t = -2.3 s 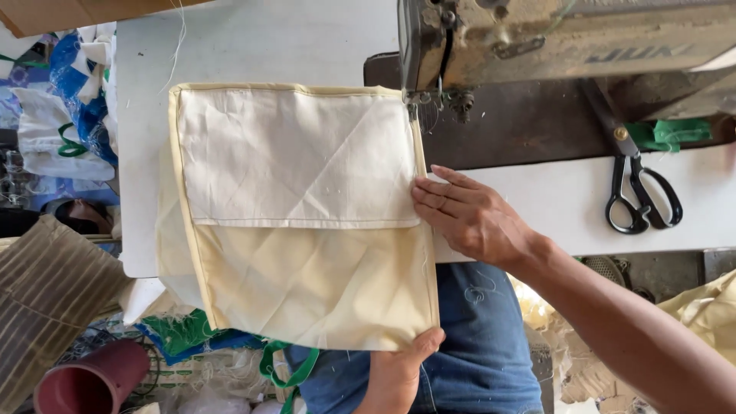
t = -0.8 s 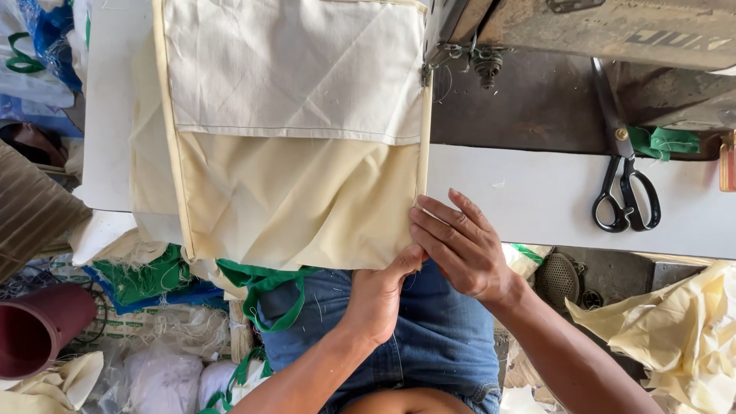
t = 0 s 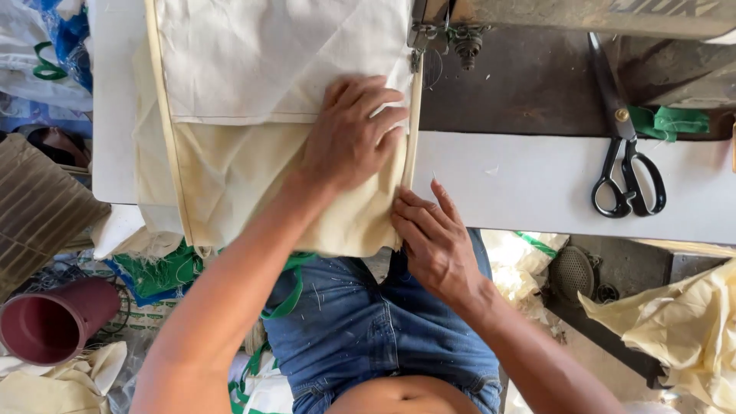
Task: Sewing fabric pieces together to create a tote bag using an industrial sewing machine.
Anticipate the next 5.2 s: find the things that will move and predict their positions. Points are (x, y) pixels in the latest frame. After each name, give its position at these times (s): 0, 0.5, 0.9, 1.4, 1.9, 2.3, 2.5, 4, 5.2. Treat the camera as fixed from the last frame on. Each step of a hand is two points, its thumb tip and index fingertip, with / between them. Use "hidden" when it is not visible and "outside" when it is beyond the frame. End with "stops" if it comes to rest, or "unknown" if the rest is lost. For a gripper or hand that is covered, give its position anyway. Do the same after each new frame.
cream tote bag with white pocket and green handles: (282, 124) (279, 102) (276, 85) (271, 52) (268, 34) (268, 36) (267, 22) (268, 38) (269, 31)
left hand: (396, 123)/(404, 112) (398, 100)/(395, 104) (396, 44)/(395, 49) (412, 4)/outside outside (406, 26)/(405, 35) (411, 4)/(412, 0) (408, 111)/(407, 102) (410, 106)/(399, 113)
right hand: (408, 223)/(390, 218) (414, 197)/(397, 197) (411, 181)/(398, 184) (408, 145)/(402, 152) (412, 117)/(405, 127) (412, 113)/(402, 118) (414, 97)/(408, 104) (407, 107)/(408, 117) (414, 108)/(418, 112)

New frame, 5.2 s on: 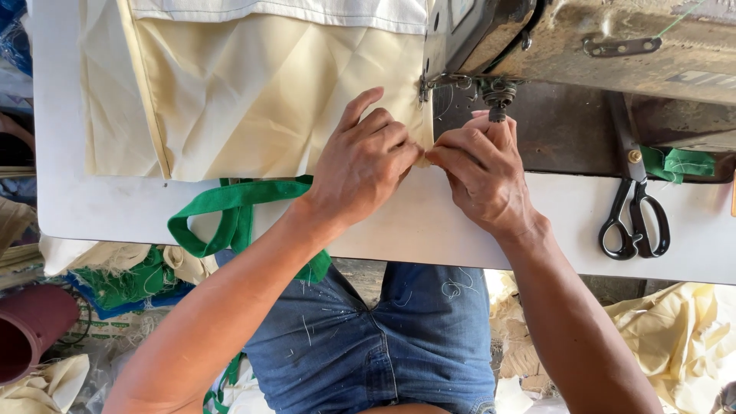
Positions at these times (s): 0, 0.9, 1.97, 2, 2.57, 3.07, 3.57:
cream tote bag with white pocket and green handles: (262, 55) (261, 56) (241, 60) (242, 65) (248, 58) (253, 51) (255, 38)
left hand: (422, 144)/(409, 151) (402, 175)/(412, 156) (407, 132)/(418, 117) (406, 132)/(420, 118) (397, 113)/(416, 108) (399, 92)/(414, 100) (405, 97)/(417, 97)
right hand: (429, 150)/(433, 155) (421, 157)/(423, 162) (414, 140)/(415, 122) (409, 154)/(414, 122) (401, 177)/(422, 108) (689, 192)/outside (684, 194)/(707, 166)

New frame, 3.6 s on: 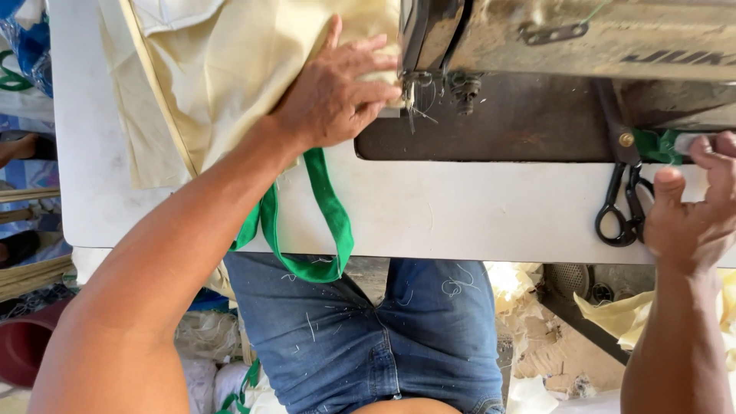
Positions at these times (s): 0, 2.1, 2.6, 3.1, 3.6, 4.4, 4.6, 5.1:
cream tote bag with white pocket and green handles: (241, 55) (121, 215) (174, 243) (130, 352) outside (284, 242) (285, 237) (275, 244)
left hand: (387, 99)/(398, 98) (310, 164)/(308, 147) (378, 236)/(351, 257) unknown
right hand: (671, 175)/(698, 145) outside (380, 220)/(433, 204) (278, 285)/(250, 252) outside (213, 185)/(232, 127) (202, 183)/(219, 134) (230, 86)/(235, 88)

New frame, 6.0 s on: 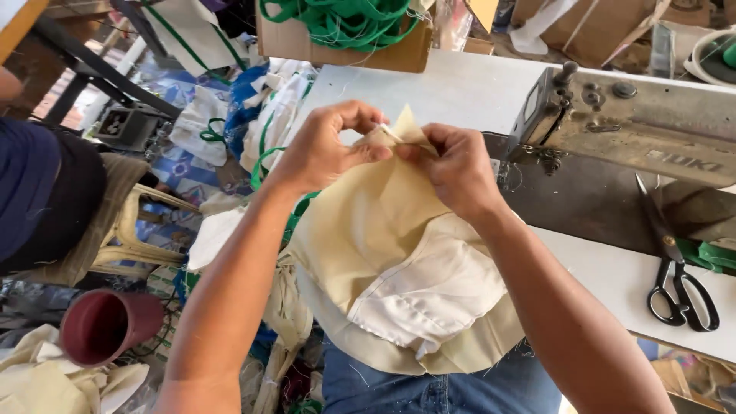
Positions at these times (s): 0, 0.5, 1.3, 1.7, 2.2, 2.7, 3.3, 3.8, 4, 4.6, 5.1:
cream tote bag with white pocket and green handles: (403, 251) (413, 264) (377, 253) (370, 308) (428, 323) (427, 316) (402, 295) (107, 245) (231, 213) (369, 258) (370, 259)
left hand: (389, 147)/(383, 125) (397, 168)/(397, 156) (14, 110)/outside (11, 176)/(49, 178) (98, 269)/(87, 237) (284, 211)/(280, 201) (287, 196)/(284, 189) (27, 109)/(33, 114) (342, 144)/(337, 143) (444, 172)/(442, 171) (445, 173)/(444, 171)
right hand: (395, 152)/(403, 155) (408, 170)/(411, 170) (535, 294)/(538, 286) (517, 257)/(526, 250) (595, 288)/(616, 307) (570, 242)/(585, 246) (513, 248)/(514, 241) (358, 306)/(366, 307) (399, 315)/(379, 303) (470, 301)/(468, 291) (496, 197)/(508, 176)

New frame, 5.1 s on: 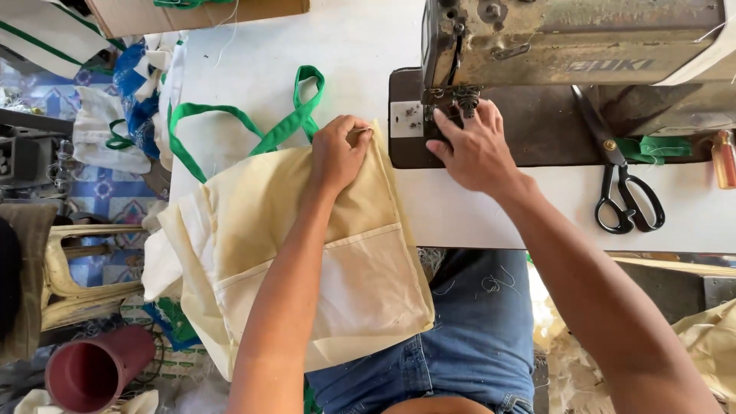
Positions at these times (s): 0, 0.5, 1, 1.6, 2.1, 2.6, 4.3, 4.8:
cream tote bag with white pocket and green handles: (316, 251) (316, 251) (316, 248) (307, 253) (300, 257) (299, 261) (293, 259) (296, 253)
left hand: (369, 132)/(368, 130) (370, 134)/(368, 132) (369, 134)/(368, 132) (368, 128)/(365, 124) (365, 132)/(364, 109) (370, 137)/(366, 131) (368, 135)/(367, 134) (374, 135)/(373, 135)
right hand: (430, 145)/(439, 116) (427, 181)/(428, 146) (419, 143)/(443, 131) (480, 131)/(474, 129) (363, 137)/(376, 115) (362, 144)/(376, 124) unknown

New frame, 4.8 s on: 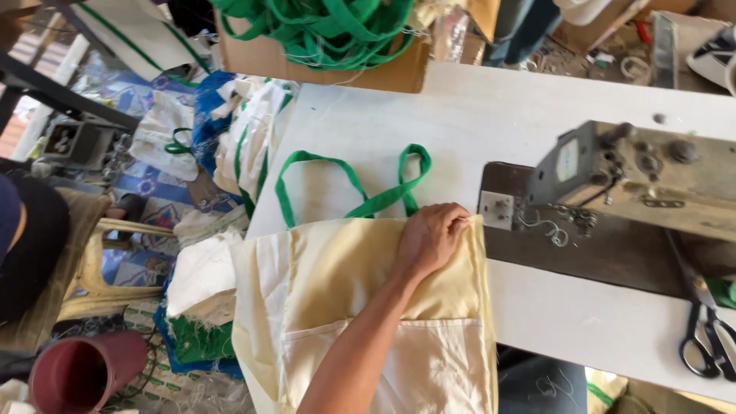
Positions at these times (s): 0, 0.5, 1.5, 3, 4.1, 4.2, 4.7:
cream tote bag with white pocket and green handles: (368, 322) (387, 322) (401, 344) (402, 327) (403, 305) (392, 308) (376, 315)
left hand: (470, 223)/(468, 223) (478, 220)/(482, 215) (506, 245)/(499, 242) (494, 215)/(496, 215) (490, 214)/(489, 216) stops

